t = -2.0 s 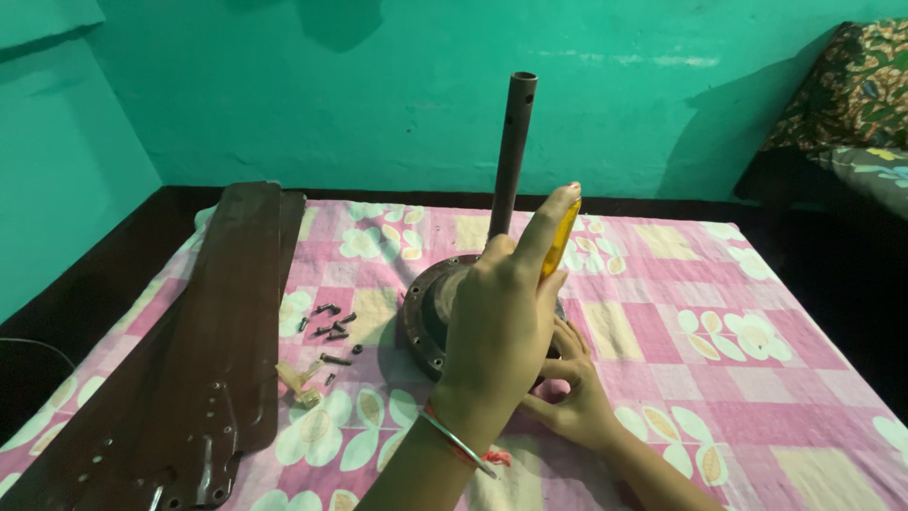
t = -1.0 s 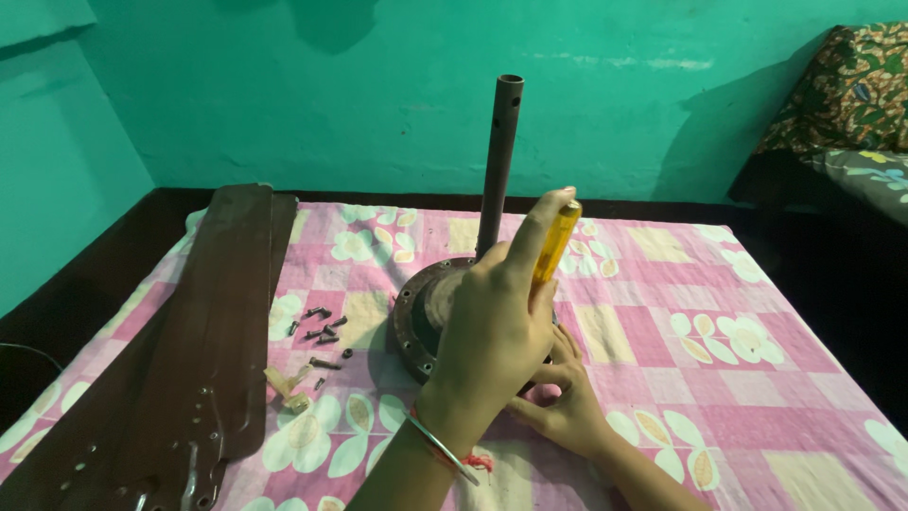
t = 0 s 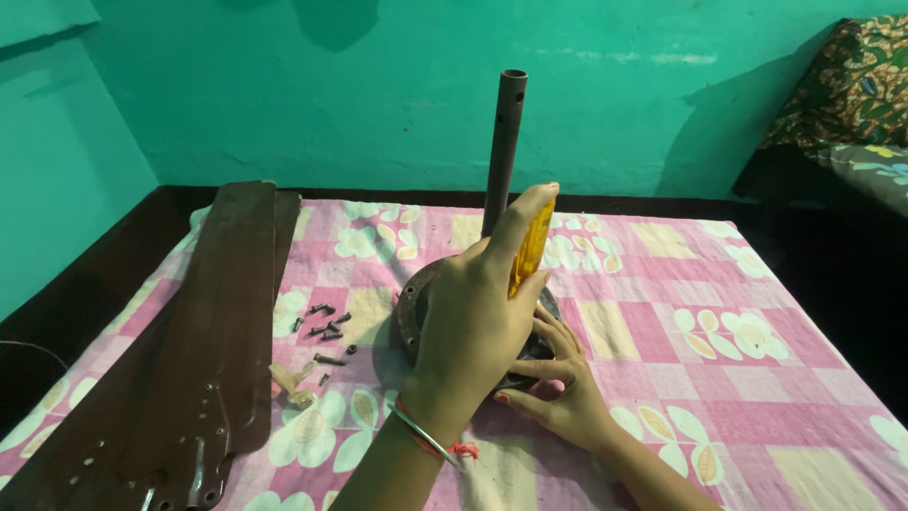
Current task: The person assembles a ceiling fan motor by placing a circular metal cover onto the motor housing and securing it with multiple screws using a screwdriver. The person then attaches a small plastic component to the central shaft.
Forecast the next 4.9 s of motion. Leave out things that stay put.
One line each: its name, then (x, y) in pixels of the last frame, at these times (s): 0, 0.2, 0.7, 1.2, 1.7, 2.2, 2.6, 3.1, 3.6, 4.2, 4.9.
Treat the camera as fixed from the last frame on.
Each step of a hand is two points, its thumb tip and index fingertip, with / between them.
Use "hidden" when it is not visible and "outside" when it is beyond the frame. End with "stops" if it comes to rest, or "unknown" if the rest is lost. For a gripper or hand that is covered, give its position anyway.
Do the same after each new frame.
yellow-handled screwdriver: (524, 270) (522, 270) (543, 261) (543, 260) (531, 272) (521, 273) (499, 399) (455, 453) stops
left hand: (552, 267)/(546, 183) (549, 270)/(543, 186) (553, 276)/(556, 188) (558, 269)/(561, 181) (549, 282)/(550, 188) (550, 289)/(539, 195) (483, 438)/(495, 400) (369, 345)/(372, 336) (305, 380)/(306, 365) (323, 380)/(313, 380) (310, 353)/(309, 354)
right hand: (501, 404)/(498, 368) (501, 404)/(498, 369) (505, 399)/(501, 371) (505, 401)/(502, 371) (503, 407)/(499, 371) (503, 405)/(498, 372) (520, 406)/(502, 374) (520, 393)/(500, 371) stops

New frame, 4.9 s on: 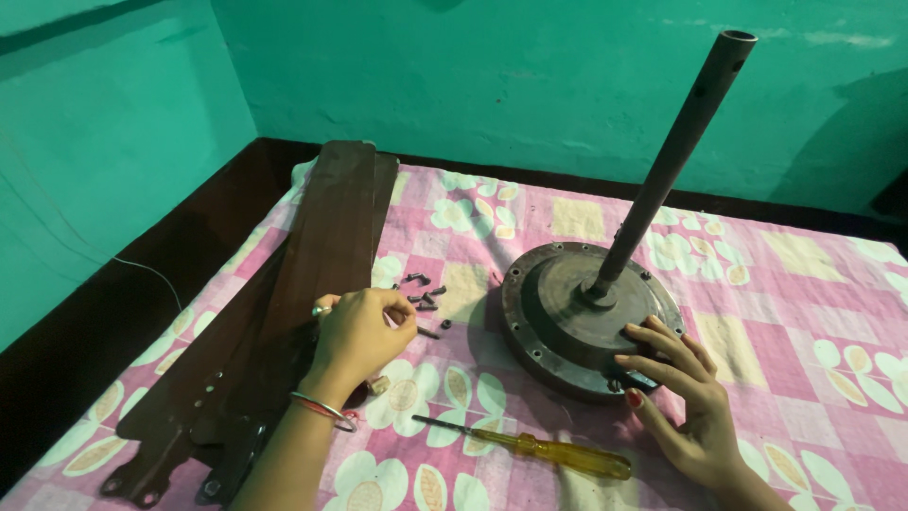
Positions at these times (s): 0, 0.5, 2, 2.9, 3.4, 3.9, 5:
left hand: (413, 322)/(411, 323) (400, 306)/(399, 306) (522, 369)/(538, 348) (553, 404)/(573, 383) (522, 366)/(536, 351) (467, 310)/(469, 284) (423, 322)/(414, 320)
right hand: (634, 397)/(620, 360) (637, 395)/(621, 361) (629, 408)/(630, 375) (653, 398)/(663, 368) (628, 415)/(621, 377) (620, 424)/(641, 368) (637, 410)/(641, 356)

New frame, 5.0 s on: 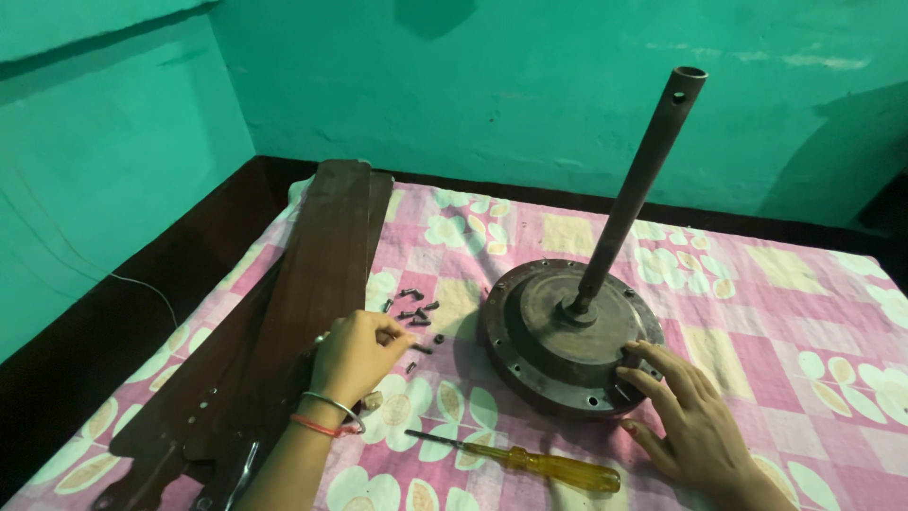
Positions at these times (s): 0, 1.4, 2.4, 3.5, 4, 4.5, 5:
yellow-handled screwdriver: (525, 460) (525, 460) (525, 460) (525, 460) (525, 460) (568, 437) (589, 264)
small dark screw: (418, 324) (418, 324) (419, 322) (607, 402) (591, 394) stops
left hand: (411, 340)/(403, 337) (396, 334)/(397, 329) (415, 324)/(415, 323) (611, 408)/(615, 396) (604, 416)/(603, 408) (586, 476)/(596, 448) (662, 227)/(640, 149)
right hand: (622, 423)/(624, 370) (628, 417)/(625, 367) (627, 413)/(626, 366) (617, 407)/(608, 391) (613, 404)/(603, 386) (617, 409)/(605, 388) (636, 392)/(633, 381)

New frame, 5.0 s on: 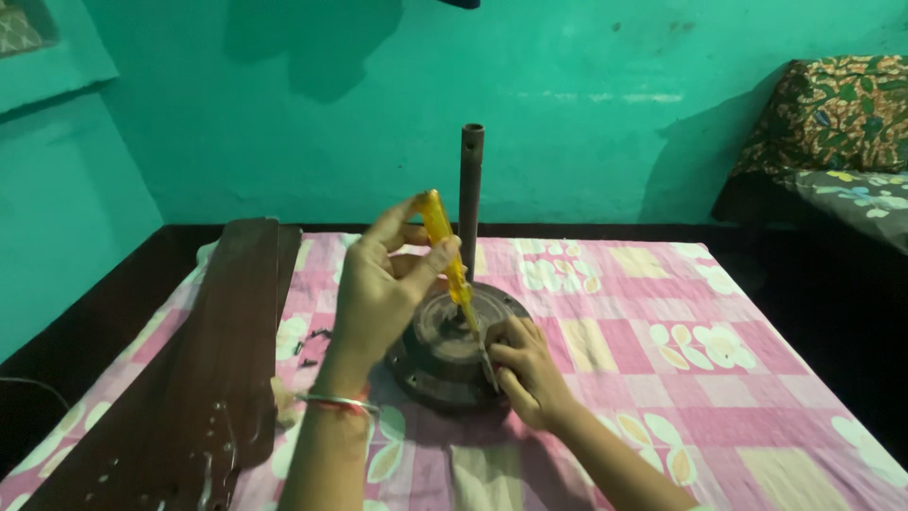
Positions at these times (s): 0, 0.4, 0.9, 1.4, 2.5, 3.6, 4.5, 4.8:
yellow-handled screwdriver: (457, 281) (494, 288) (495, 300) (502, 286) (514, 275) (509, 271) (514, 277) (520, 265)
left hand: (455, 241)/(436, 187) (499, 275)/(499, 203) (493, 279)/(492, 207) (516, 285)/(503, 214) (502, 286)/(501, 210) (496, 283)/(488, 201) (503, 295)/(490, 212) (499, 289)/(492, 203)
right hand: (501, 380)/(499, 372) (487, 398)/(481, 373) (483, 406)/(481, 385) (478, 405)/(477, 389) (480, 406)/(473, 382) (480, 406)/(472, 379) (480, 407)/(475, 386) (482, 408)/(473, 387)

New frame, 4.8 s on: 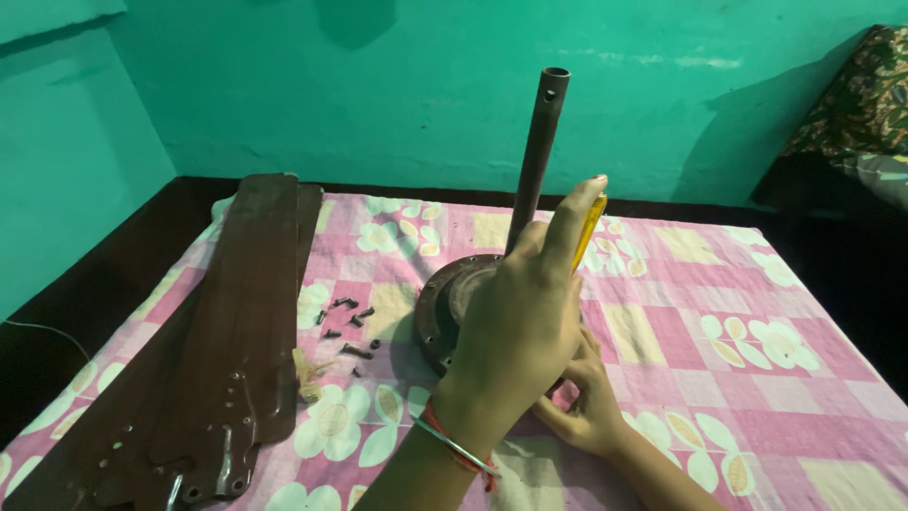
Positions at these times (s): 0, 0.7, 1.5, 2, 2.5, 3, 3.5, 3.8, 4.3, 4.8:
yellow-handled screwdriver: (583, 244) (572, 250) (585, 248) (576, 248) (575, 249) (572, 251) (566, 257) stops
left hand: (583, 277)/(593, 171) (582, 267)/(586, 167) (595, 279)/(596, 186) (586, 267)/(586, 180) (590, 276)/(588, 178) (592, 268)/(588, 179) (582, 270)/(583, 189) (588, 271)/(575, 183) stops

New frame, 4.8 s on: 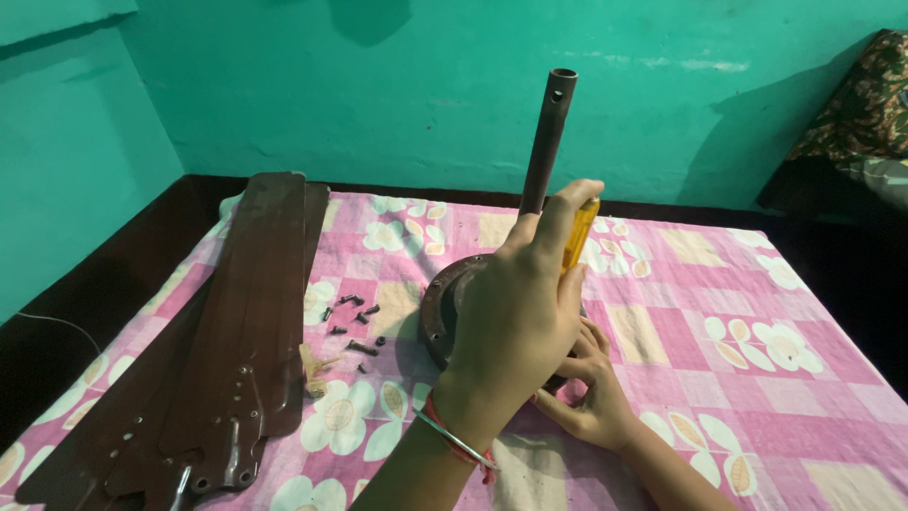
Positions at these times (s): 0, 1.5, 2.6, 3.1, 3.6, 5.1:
yellow-handled screwdriver: (572, 254) (578, 262) (595, 265) (584, 200) (586, 260) (578, 254)
left hand: (585, 264)/(587, 179) (591, 278)/(598, 187) (603, 282)/(622, 190) (593, 281)/(605, 186) (598, 275)/(612, 181) (581, 274)/(601, 177)

